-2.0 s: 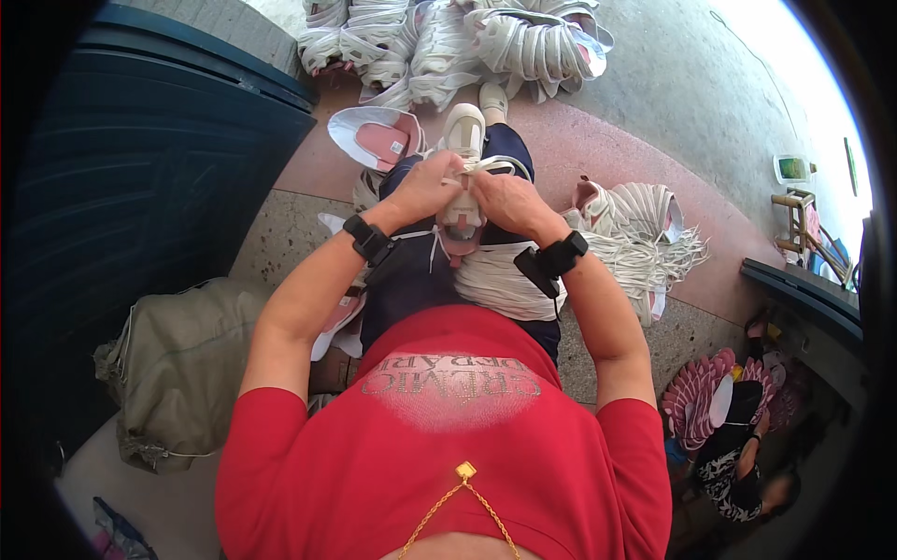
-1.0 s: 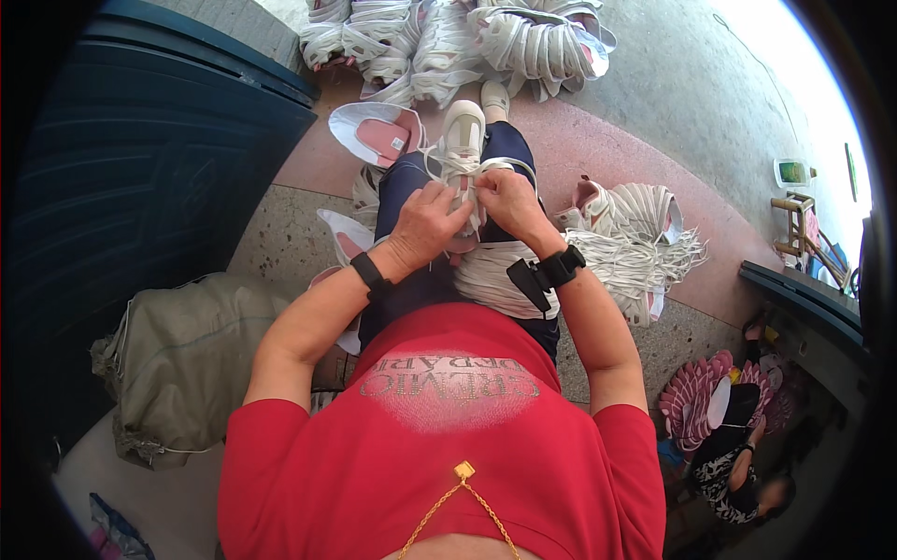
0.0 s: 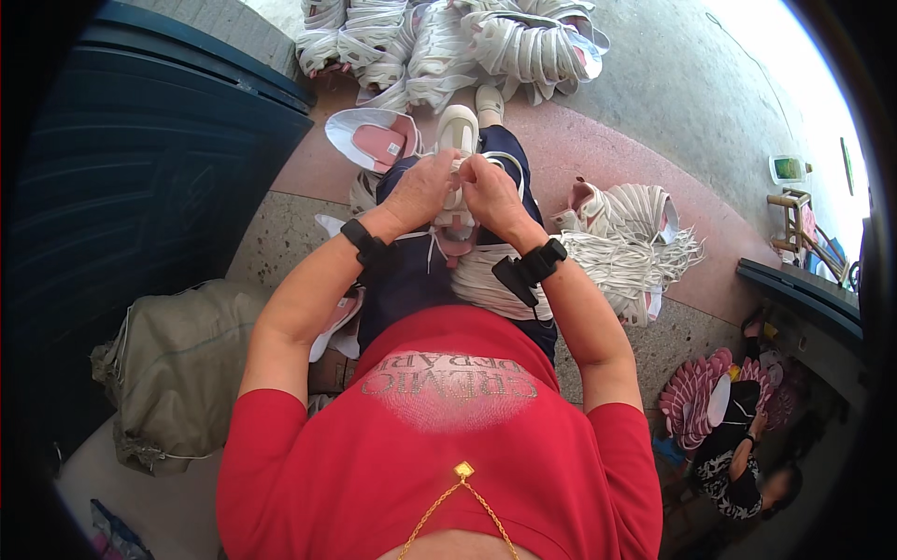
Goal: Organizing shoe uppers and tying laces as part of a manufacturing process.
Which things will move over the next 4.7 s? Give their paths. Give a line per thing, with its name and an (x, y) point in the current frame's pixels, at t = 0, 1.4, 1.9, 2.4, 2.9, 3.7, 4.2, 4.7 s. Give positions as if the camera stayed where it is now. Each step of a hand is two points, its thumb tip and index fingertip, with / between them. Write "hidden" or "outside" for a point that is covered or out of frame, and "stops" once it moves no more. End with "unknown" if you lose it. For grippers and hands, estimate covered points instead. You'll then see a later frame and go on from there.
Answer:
white shoelace: (461, 162) (443, 174) (452, 178) (467, 172) (459, 176) stops
left hand: (446, 184)/(457, 156) (153, 193)/(158, 183) (177, 165)/(177, 156) (459, 172)/(459, 165) (410, 156)/(412, 151) (367, 132)/(368, 145) (181, 152)/(183, 150) (416, 205)/(418, 206)
right hand: (468, 184)/(467, 176) (477, 168)/(486, 170) (481, 198)/(483, 200) (479, 210)/(491, 222) (495, 202)/(492, 214) (756, 222)/(741, 244) (686, 199)/(679, 195) (491, 210)/(493, 211)

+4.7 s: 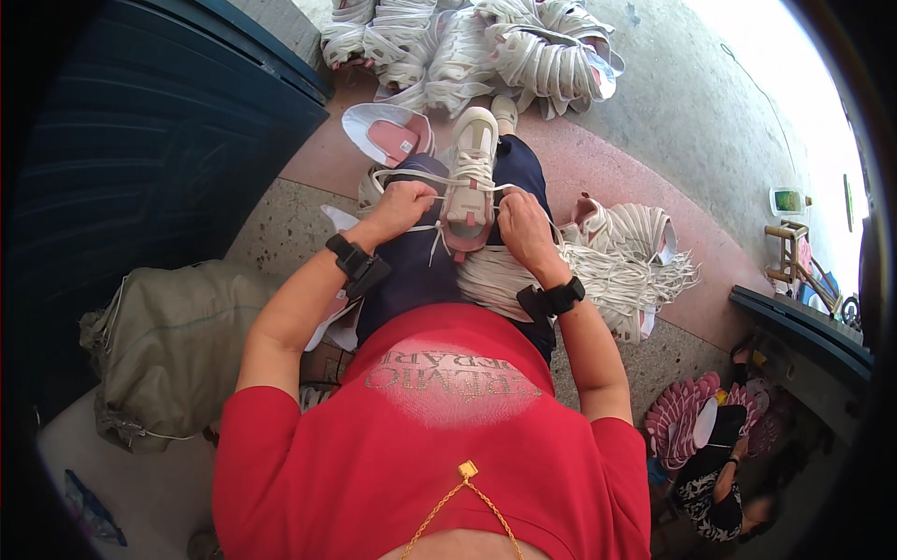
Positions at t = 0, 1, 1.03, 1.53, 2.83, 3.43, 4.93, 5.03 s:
white shoelace: (471, 178) (472, 171) (472, 172) (470, 177) (510, 183) (471, 174) stops
left hand: (432, 198)/(433, 200) (448, 188)/(442, 183) (449, 191)/(443, 184) (437, 197)/(440, 185) (510, 173)/(518, 147) (437, 175)/(443, 162) (345, 90)/(356, 91) (319, 101)/(327, 101)
right hand: (503, 209)/(504, 211) (492, 198)/(500, 198) (490, 202)/(499, 200) (504, 208)/(505, 199) (670, 154)/(676, 144) (467, 211)/(468, 212) (707, 146)/(695, 148) (640, 164)/(625, 174)

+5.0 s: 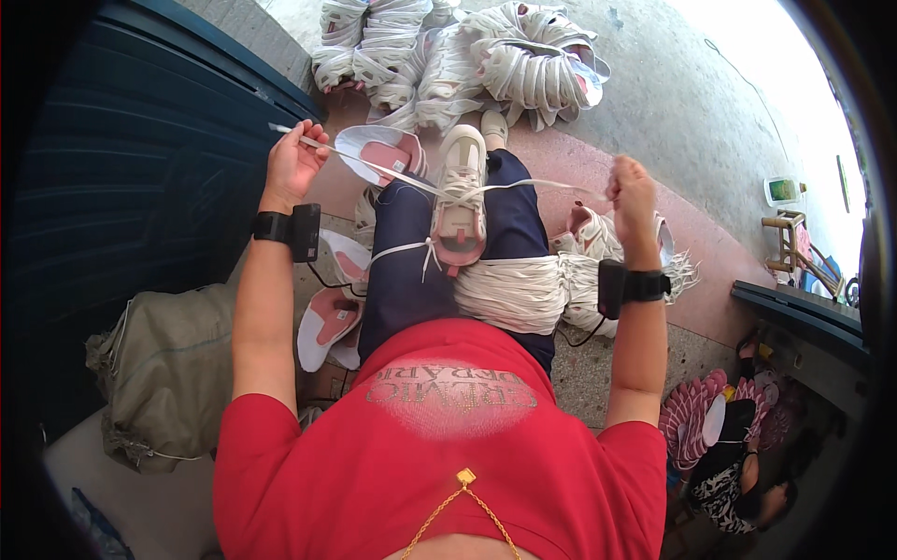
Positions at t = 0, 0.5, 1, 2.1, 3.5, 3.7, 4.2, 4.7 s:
left hand: (312, 126)/(319, 126) (427, 211)/(416, 212) (426, 203)/(421, 205) (445, 217)/(432, 210) (429, 182)/(422, 203) (427, 166)/(420, 193) (421, 161)/(415, 187) (470, 198)/(469, 199)
right hand: (624, 168)/(611, 178) (497, 215)/(506, 218) (495, 201)/(493, 187) (500, 220)/(497, 223) (506, 179)/(507, 174) (587, 136)/(578, 132) (448, 217)/(450, 219) (547, 157)/(521, 163)

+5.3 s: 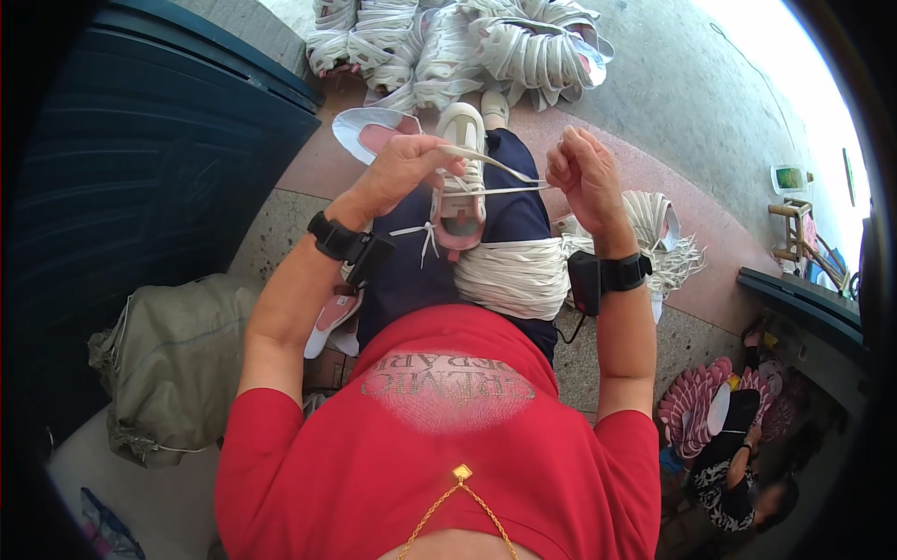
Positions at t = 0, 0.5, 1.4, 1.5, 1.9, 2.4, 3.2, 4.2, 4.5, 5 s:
white shoelace: (472, 172) (460, 178) (459, 177) (460, 175) (461, 175) (456, 171) (454, 176) (454, 176) (454, 176) hidden
cream and pink shoe upper: hidden hidden hidden hidden hidden hidden hidden (324, 227) (312, 224) (383, 169)
shoe upper with white and pink lining: hidden hidden hidden hidden hidden hidden hidden (252, 288) (243, 278) (293, 278)
left hand: (450, 148)/(462, 160) (417, 173)/(420, 171) (434, 200)/(427, 204) (438, 200)/(429, 201) (422, 197)/(423, 194) (421, 206)/(422, 197) (346, 170)/(348, 169) (233, 298)/(241, 294) (217, 294)/(223, 287) (330, 225)/(338, 220)
right hand: (563, 137)/(559, 154) (507, 217)/(505, 217) (485, 205)/(493, 207) (482, 206)/(492, 207) (496, 207)/(500, 205) (489, 210)/(489, 206) (503, 131)/(512, 119) (323, 225)/(336, 207) (305, 226)/(309, 221) (382, 178)/(378, 172)

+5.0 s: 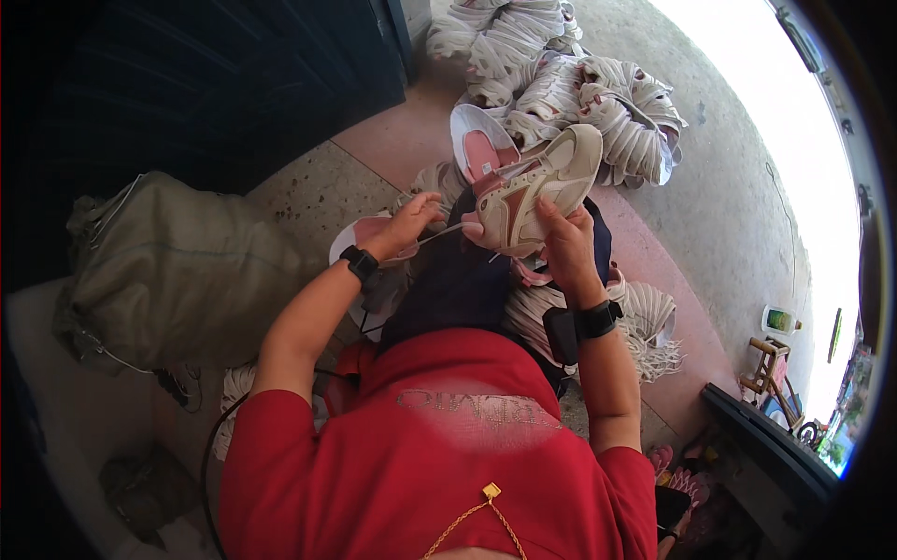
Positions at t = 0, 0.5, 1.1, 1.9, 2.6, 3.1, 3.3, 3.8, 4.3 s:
cream and pink shoe upper: (537, 193) (574, 229) (563, 223) (564, 231) (568, 229) (572, 227) (591, 222) stops
shoe upper with white and pink lining: (367, 245) (444, 255) stops
white shoelace: hidden hidden hidden hidden (591, 265) (760, 257) (614, 202) (580, 240) (655, 238)
left hand: (429, 210)/(434, 209) (515, 266)/(531, 244) (535, 263)/(550, 250) (538, 280)/(560, 281) (542, 278)/(566, 281) (547, 283)/(561, 267) (581, 224)/(586, 233) (581, 285)/(585, 284) (554, 99)/(555, 88)
right hand: (545, 204)/(535, 194) (596, 224)/(584, 217) (571, 246)/(559, 235) (593, 306)/(592, 300) (591, 269)/(586, 265) (762, 190)/(740, 167) (604, 254)/(594, 252) (585, 236)/(566, 248) (673, 220)/(663, 223)

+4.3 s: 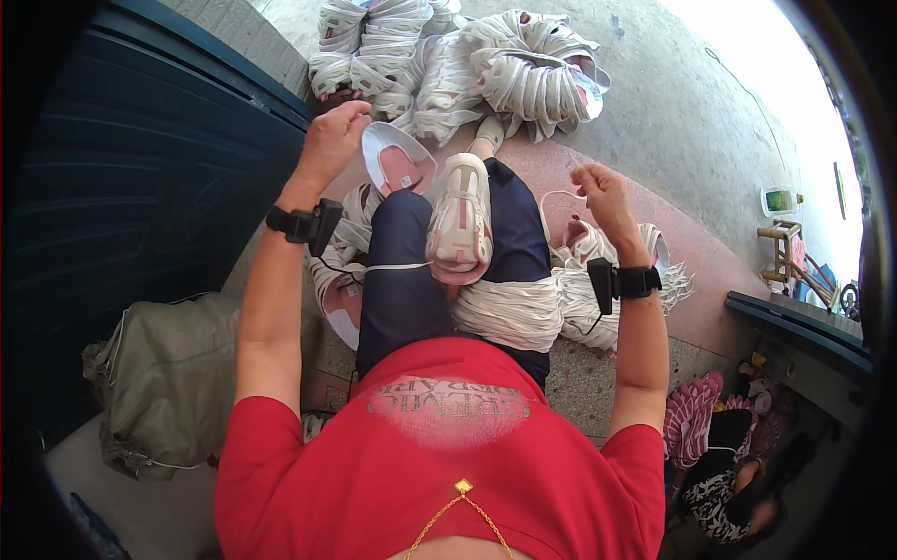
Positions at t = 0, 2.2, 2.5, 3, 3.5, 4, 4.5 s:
white shoelace: (549, 199) (465, 194) (460, 192) (471, 203) (486, 234) (489, 186) (492, 179)
left hand: (371, 118)/(371, 105) (453, 193)/(464, 169) (455, 196)/(465, 172) (201, 161)/(203, 158) (134, 228)/(136, 222) (467, 194)/(466, 203) (480, 196)/(485, 203)
right hand: (571, 167)/(564, 174) (469, 202)/(466, 202) (464, 198)/(465, 197) (691, 221)/(680, 218) (850, 358)/(853, 345) (507, 216)/(503, 217) (492, 196)/(492, 199)

